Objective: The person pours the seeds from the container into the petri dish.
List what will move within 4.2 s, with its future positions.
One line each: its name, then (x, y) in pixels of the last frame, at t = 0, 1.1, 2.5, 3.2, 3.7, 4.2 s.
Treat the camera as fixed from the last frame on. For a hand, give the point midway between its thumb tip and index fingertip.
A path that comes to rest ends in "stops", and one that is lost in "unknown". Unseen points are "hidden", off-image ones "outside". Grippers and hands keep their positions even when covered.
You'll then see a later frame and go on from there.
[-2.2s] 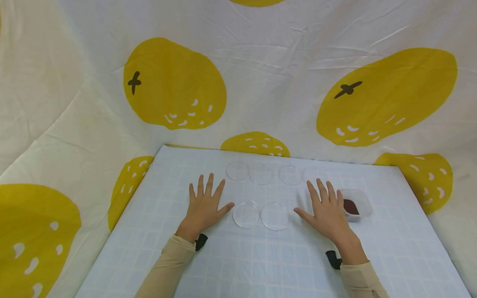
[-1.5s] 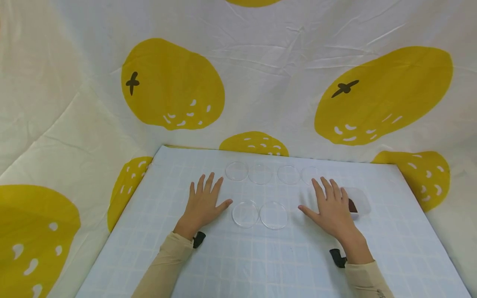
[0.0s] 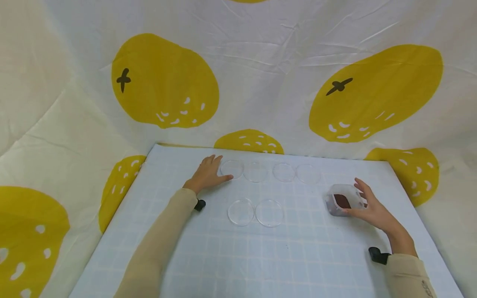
clear plastic seed container: (345, 200) (344, 199) (279, 166) (257, 158) (248, 157) (245, 157)
right hand: (351, 194) (348, 197) (282, 166) (260, 155) (251, 154) (246, 154)

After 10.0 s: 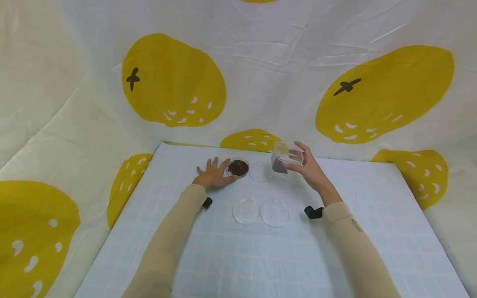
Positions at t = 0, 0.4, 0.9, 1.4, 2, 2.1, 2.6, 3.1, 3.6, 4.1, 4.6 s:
clear plastic seed container: (287, 157) (304, 166) (338, 178) (355, 192) stops
right hand: (290, 153) (310, 159) (343, 175) (361, 189) (362, 194) (362, 193) (365, 192) (374, 183) (358, 172) (317, 162) (281, 161)

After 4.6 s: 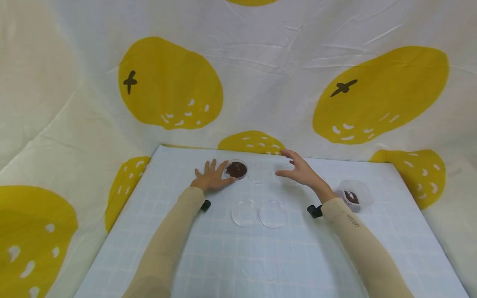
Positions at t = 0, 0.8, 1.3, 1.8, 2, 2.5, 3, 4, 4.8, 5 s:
clear petri dish lid: (259, 172) (259, 172) (259, 172) (259, 172) (258, 171) (253, 167) (246, 165) (237, 165) (233, 167) (232, 168)
right hand: (278, 162) (263, 173) (262, 174) (262, 171) (260, 170) (254, 165) (246, 162) (233, 163) (229, 165) (230, 166)

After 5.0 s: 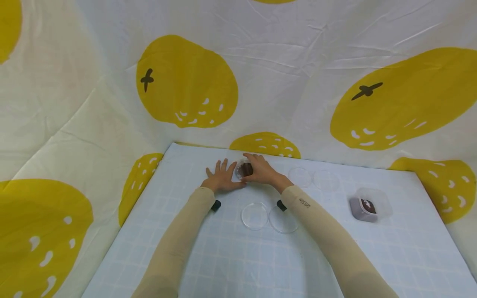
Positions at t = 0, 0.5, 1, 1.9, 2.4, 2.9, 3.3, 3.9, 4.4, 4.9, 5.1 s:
right hand: (242, 167) (240, 168) (240, 169) (261, 169) (292, 178) (329, 183) (356, 189) (381, 197) (379, 201) (376, 199) (372, 194)

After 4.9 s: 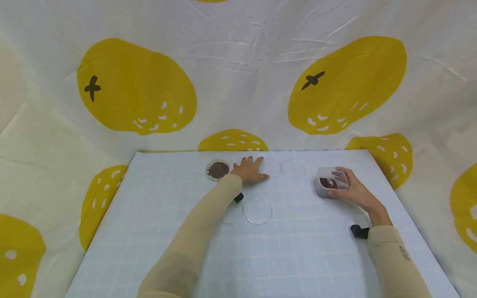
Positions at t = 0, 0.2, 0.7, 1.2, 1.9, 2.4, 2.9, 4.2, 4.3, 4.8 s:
clear plastic seed container: (332, 182) (328, 178) (314, 166) (299, 162) (288, 160) (285, 159) (282, 159) stops
right hand: (335, 180) (331, 176) (316, 163) (303, 159) (292, 157) (289, 157) (286, 157) stops

